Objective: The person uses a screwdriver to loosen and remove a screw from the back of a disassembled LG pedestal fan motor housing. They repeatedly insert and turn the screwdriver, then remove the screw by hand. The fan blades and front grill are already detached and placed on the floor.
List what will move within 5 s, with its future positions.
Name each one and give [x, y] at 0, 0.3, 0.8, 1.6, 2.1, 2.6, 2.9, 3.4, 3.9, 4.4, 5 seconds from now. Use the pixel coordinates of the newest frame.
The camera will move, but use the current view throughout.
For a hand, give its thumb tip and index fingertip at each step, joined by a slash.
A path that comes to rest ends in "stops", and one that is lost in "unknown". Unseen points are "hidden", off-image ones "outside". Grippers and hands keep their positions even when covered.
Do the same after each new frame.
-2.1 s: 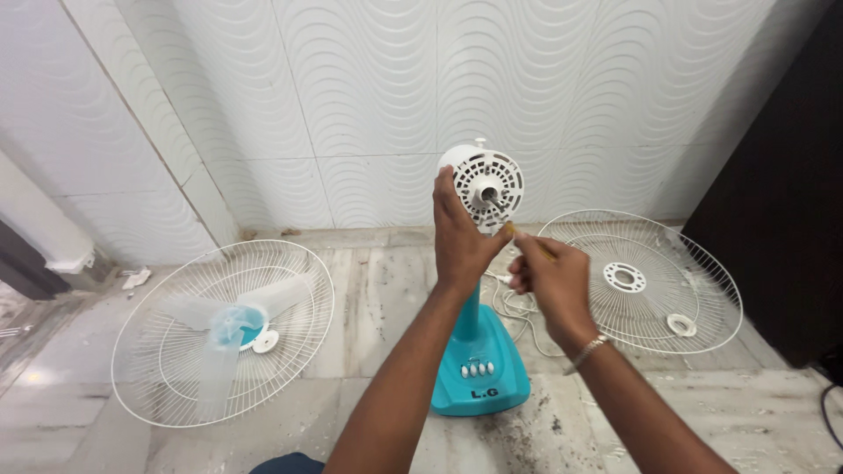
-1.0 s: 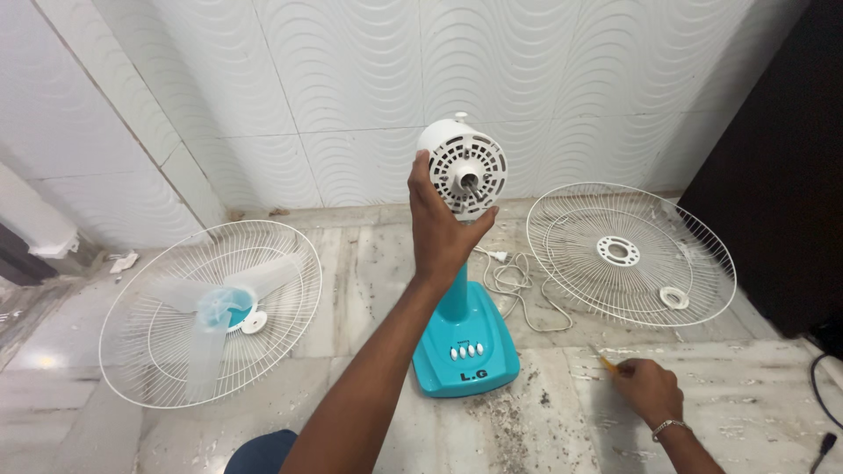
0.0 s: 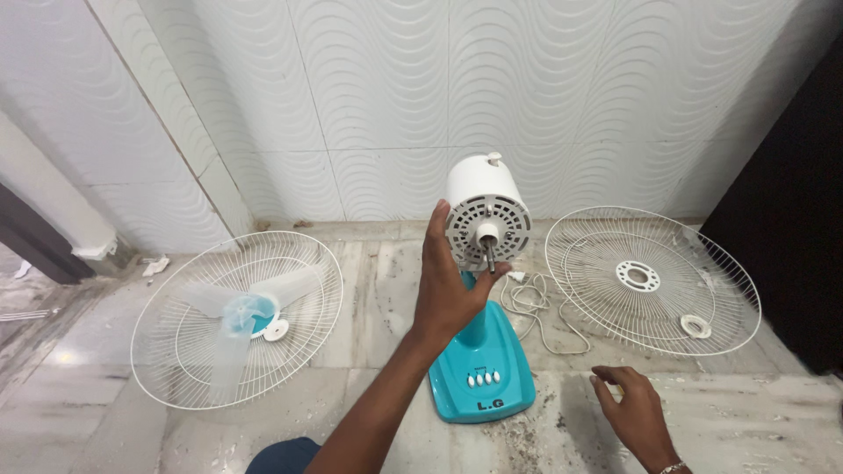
teal fan body with white motor: [476, 320] [471, 322] [473, 331] [465, 323] [470, 314] [466, 314] [465, 314] [449, 304] [446, 297] [453, 299] [486, 320]
left hand: [506, 267]/[441, 204] [479, 256]/[438, 204] [517, 281]/[476, 201] [475, 250]/[458, 190] [492, 240]/[459, 175] [551, 233]/[472, 178] [523, 224]/[467, 182] [491, 209]/[450, 178] [482, 186]/[443, 166] [447, 169]/[408, 174] [381, 203]/[379, 238]
right hand: [594, 381]/[596, 370] [594, 381]/[595, 370] [589, 380]/[590, 369] [582, 376]/[590, 358] [532, 364]/[545, 348] [500, 374]/[531, 371] [501, 378]/[530, 372] [495, 378]/[523, 366] [480, 363]/[481, 371] [511, 356]/[539, 345] [575, 322]/[623, 296]

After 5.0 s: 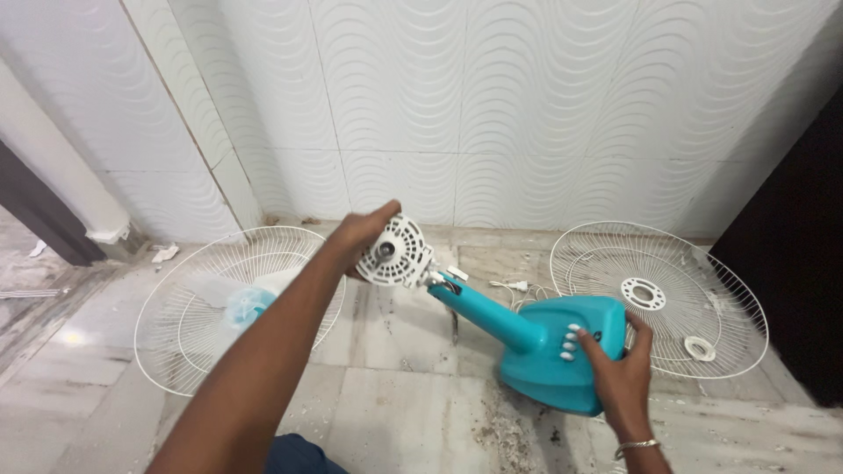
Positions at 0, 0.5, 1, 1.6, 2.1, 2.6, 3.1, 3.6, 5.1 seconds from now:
left hand: [397, 205]/[392, 240] [371, 255]/[375, 290] [356, 278]/[382, 313] [395, 345]/[355, 296] [405, 348]/[366, 292] [419, 357]/[369, 306] [413, 344]/[369, 299] [414, 350]/[368, 300] [404, 354]/[368, 304]
right hand: [578, 334]/[627, 312] [574, 312]/[607, 274] [569, 297]/[593, 257] [572, 283]/[596, 249] [574, 284]/[598, 251] [565, 264]/[591, 232] [570, 278]/[591, 244] [558, 278]/[578, 244] [634, 410]/[652, 403]

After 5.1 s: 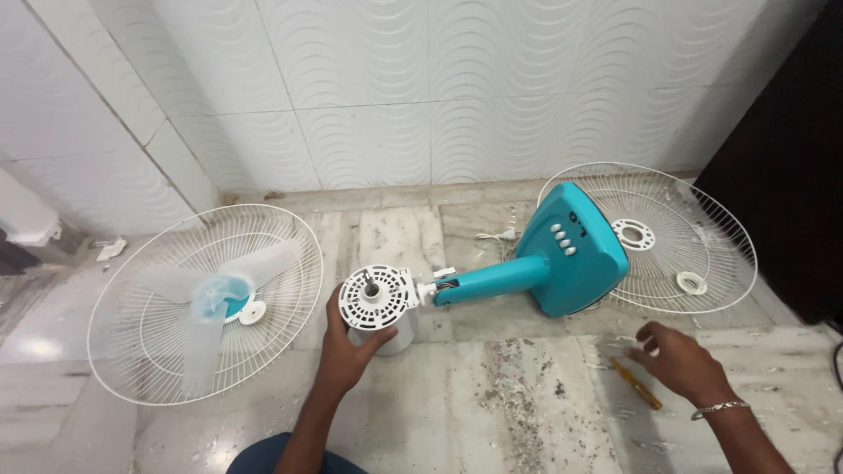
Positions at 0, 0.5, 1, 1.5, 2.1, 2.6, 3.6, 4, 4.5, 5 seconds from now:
white rear wire grille with open hub: [632, 234] [632, 234] [632, 234] [632, 234] [632, 234] [632, 234] [632, 234] [632, 234] [632, 234] [654, 229]
white plastic locking ring: [692, 282] [692, 282] [692, 282] [692, 282] [679, 275] [693, 279] [738, 362] [742, 365] [745, 369] [748, 372]
left hand: [392, 331]/[346, 284] [345, 306]/[311, 270] [442, 221]/[415, 187] [589, 294]/[575, 229] [604, 303]/[586, 229] [611, 294]/[595, 227] [609, 293]/[596, 224] [604, 293]/[595, 224] [604, 287]/[593, 219] [622, 281]/[602, 218]
right hand: [625, 353]/[641, 343] [640, 316]/[649, 314] [667, 310]/[679, 298] [678, 289]/[688, 282] [654, 297]/[665, 288] [669, 282]/[674, 279] [744, 371]/[741, 364] [712, 348]/[725, 354] [693, 299]/[717, 326] [666, 298]/[663, 311]

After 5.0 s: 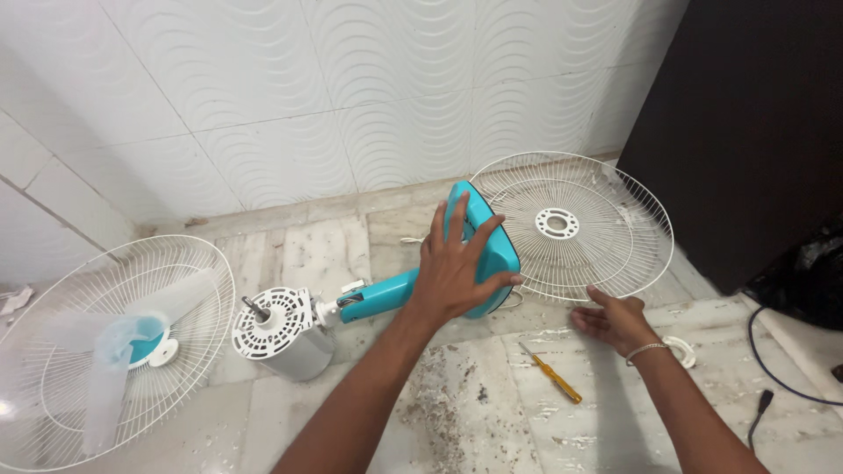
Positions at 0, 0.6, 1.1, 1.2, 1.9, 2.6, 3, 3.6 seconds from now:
white rear wire grille with open hub: [557, 224] [559, 214] [569, 188] [572, 180] [535, 155] [422, 182] [357, 161] [267, 167]
left hand: [520, 282]/[499, 218] [525, 270]/[506, 224] [516, 271]/[508, 221] [503, 273]/[508, 219] [407, 214]/[400, 189] [276, 213]/[307, 207] [195, 234]/[240, 221] [99, 275]/[149, 258]
right hand: [588, 288]/[590, 301] [610, 278]/[594, 280] [619, 275]/[611, 274] [621, 274]/[614, 276] [627, 287]/[638, 259] [595, 269]/[583, 246] [475, 272]/[504, 227] [510, 260]/[535, 247]

